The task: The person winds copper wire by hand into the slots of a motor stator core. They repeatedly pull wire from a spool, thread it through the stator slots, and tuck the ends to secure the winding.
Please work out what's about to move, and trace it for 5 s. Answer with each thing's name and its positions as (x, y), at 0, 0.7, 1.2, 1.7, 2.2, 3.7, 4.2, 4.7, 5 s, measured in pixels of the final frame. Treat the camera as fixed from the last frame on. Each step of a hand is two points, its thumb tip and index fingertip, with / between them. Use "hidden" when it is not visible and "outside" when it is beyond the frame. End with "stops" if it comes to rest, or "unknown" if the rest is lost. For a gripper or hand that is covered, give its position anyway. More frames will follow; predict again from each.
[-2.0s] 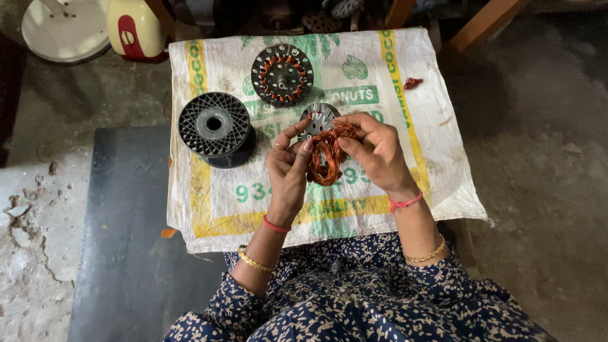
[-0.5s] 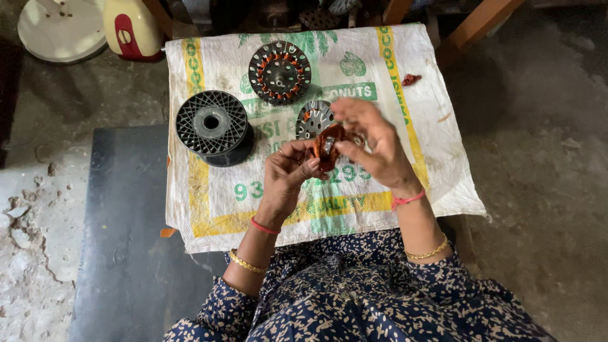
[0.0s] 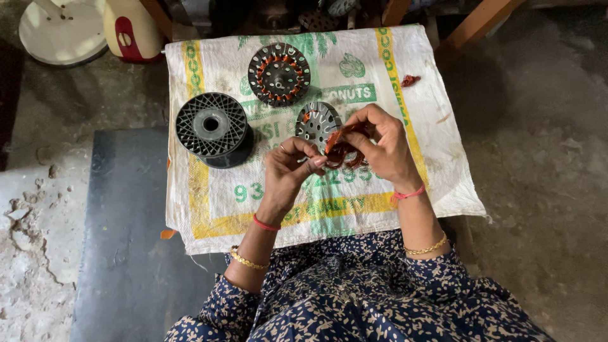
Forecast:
bundle of copper wire: (340, 150) (329, 144) (331, 137) (331, 145) (339, 127) (381, 86) stops
black spool of copper wire: (215, 130) (215, 130) (215, 130) (215, 130) (215, 130) (290, 148) (293, 154) (292, 154) (302, 168)
left hand: (322, 160)/(314, 157) (294, 149)/(294, 148) (273, 142)/(275, 144) (275, 145)/(278, 148) (333, 154)/(330, 158) (287, 169)/(250, 114) (302, 185)/(263, 117) (292, 185)/(256, 119) (288, 200)/(269, 123)
right hand: (345, 134)/(349, 129) (335, 156)/(337, 120) (370, 131)/(366, 114) (349, 149)/(351, 138) (327, 147)/(331, 122) (347, 147)/(359, 102) (296, 184)/(296, 135) (299, 144)/(305, 147) (314, 129)/(327, 133)

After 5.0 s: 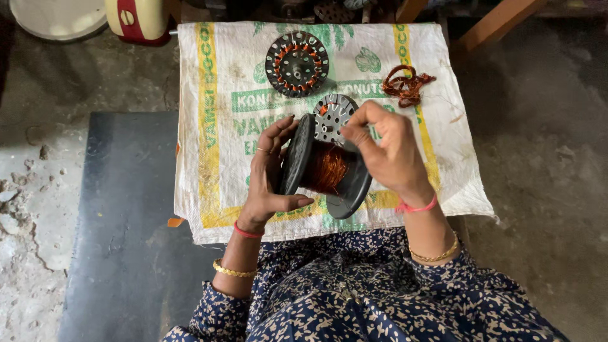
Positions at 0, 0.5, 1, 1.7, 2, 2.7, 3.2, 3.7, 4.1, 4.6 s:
black spool of copper wire: (325, 166) (323, 171) (300, 144) (299, 144) (293, 148) (261, 156) (221, 122) stops
stator core with a single copper coil: (335, 122) (335, 122) (335, 122) (335, 122) (335, 122) (335, 122) (335, 122) (335, 122) (324, 121) (332, 151)
left hand: (309, 198)/(289, 118) (290, 198)/(294, 123) (239, 159)/(275, 134) (245, 161)/(299, 141) (238, 166)/(293, 140) (267, 171)/(232, 113) (288, 109)/(255, 78) (312, 138)/(325, 139) (298, 142)/(307, 147) (296, 145)/(304, 150)
right hand: (340, 127)/(351, 132) (387, 121)/(344, 136) (334, 186)/(325, 136) (331, 157)/(335, 160) (366, 124)/(360, 135) (481, 91)/(468, 102) (429, 116)/(422, 109) (342, 175)/(340, 172) (350, 130)/(343, 125) (351, 159)/(346, 148)

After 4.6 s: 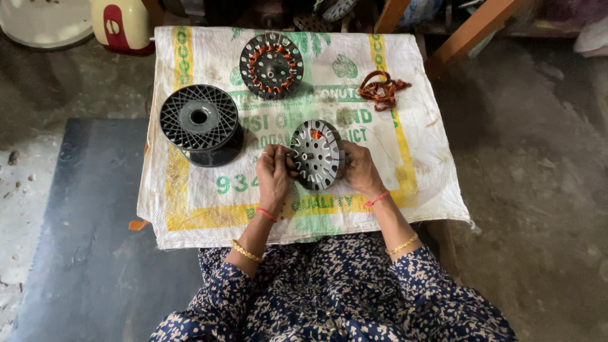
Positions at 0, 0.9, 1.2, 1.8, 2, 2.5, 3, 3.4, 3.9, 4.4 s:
stator core with a single copper coil: (316, 155) (319, 134) (321, 131) (320, 131) (323, 129) (323, 129) (320, 132) (324, 133) (320, 135) (319, 134)
stator core with a ring of copper coils: (272, 66) (272, 66) (272, 66) (272, 66) (272, 66) (282, 55) (330, 59) (327, 73) (317, 85) (317, 85)
left hand: (282, 149)/(290, 155) (275, 156)/(283, 165) (281, 167)/(289, 174) (297, 123)/(300, 121) (299, 121)/(303, 119) (301, 121)/(305, 118) (299, 121)/(302, 120) (300, 121)/(303, 118) (296, 123)/(300, 121) (301, 163)/(307, 166)
right hand: (336, 164)/(331, 153) (325, 151)/(327, 144) (319, 142)/(321, 136) (353, 95)/(346, 98) (318, 58)/(316, 52) (288, 73)/(285, 50) (337, 78)/(333, 60) (333, 88)/(327, 74) (343, 91)/(355, 63) (373, 159)/(384, 140)

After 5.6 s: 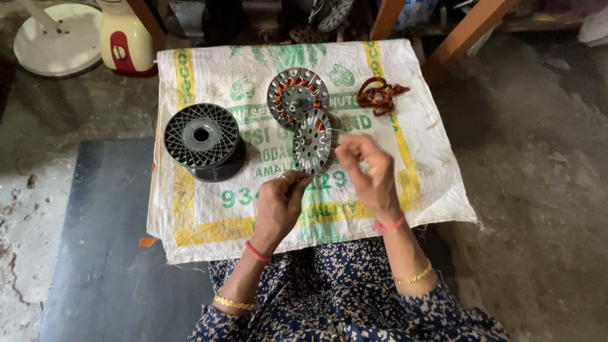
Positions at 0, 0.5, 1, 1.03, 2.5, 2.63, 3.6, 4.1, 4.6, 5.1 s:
stator core with a single copper coil: (313, 142) (313, 142) (313, 142) (313, 142) (313, 147) (314, 147) (314, 150) (292, 147) (289, 136) (291, 136)
left hand: (307, 179)/(306, 178) (305, 176)/(307, 178) (326, 185)/(326, 183) (327, 185)/(326, 184) (325, 195)/(325, 192) (324, 196)/(325, 192) (296, 177)/(301, 175) (301, 159)/(291, 155) (277, 125)/(271, 121) (281, 121)/(282, 115)
right hand: (342, 151)/(339, 144) (347, 134)/(341, 130) (342, 141)/(339, 136) (342, 140)/(340, 135) (324, 145)/(336, 135) (324, 143)/(337, 135) (329, 146)/(346, 135) (300, 171)/(302, 141) (309, 153)/(316, 133) (306, 143)/(312, 125)

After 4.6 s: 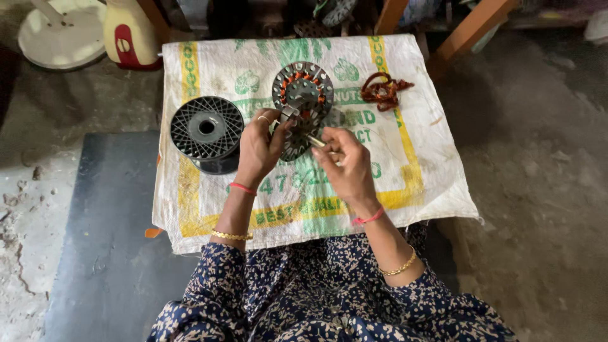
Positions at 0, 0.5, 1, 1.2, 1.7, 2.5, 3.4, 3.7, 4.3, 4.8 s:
left hand: (286, 122)/(280, 118) (290, 119)/(290, 112) (281, 109)/(280, 97) (283, 108)/(279, 100) (282, 108)/(280, 100) (284, 108)/(279, 98) (284, 109)/(278, 101) (284, 108)/(279, 101) (283, 108)/(278, 102) (283, 126)/(277, 100)
right hand: (318, 150)/(324, 130) (314, 140)/(321, 122) (304, 122)/(309, 106) (298, 115)/(301, 98) (299, 110)/(305, 104) (298, 110)/(304, 108) (304, 109)/(307, 106) (305, 110)/(306, 106) (305, 109)/(306, 103) (294, 114)/(296, 106)

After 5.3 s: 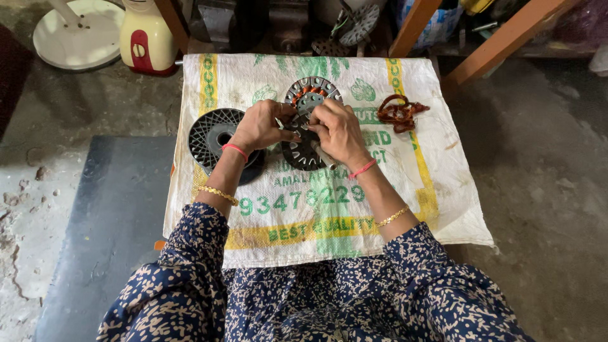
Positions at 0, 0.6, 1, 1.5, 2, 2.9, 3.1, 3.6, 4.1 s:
stator core with a single copper coil: (306, 143) (306, 142) (306, 143) (305, 144) (306, 143) (307, 143) (307, 143) (331, 150) (346, 163)
left hand: (296, 141)/(293, 114) (295, 142)/(293, 116) (295, 142)/(292, 116) (296, 143)/(293, 117) (295, 142)/(293, 114) (295, 141)/(295, 116) (295, 142)/(295, 116) (331, 163)/(320, 142) (356, 188)/(349, 173)
right hand: (313, 126)/(315, 123) (310, 129)/(308, 123) (311, 126)/(314, 123) (313, 126)/(316, 126) (312, 136)/(308, 129) (316, 141)/(315, 124) (317, 143)/(316, 127) (363, 124)/(350, 132) (364, 136)/(357, 140)

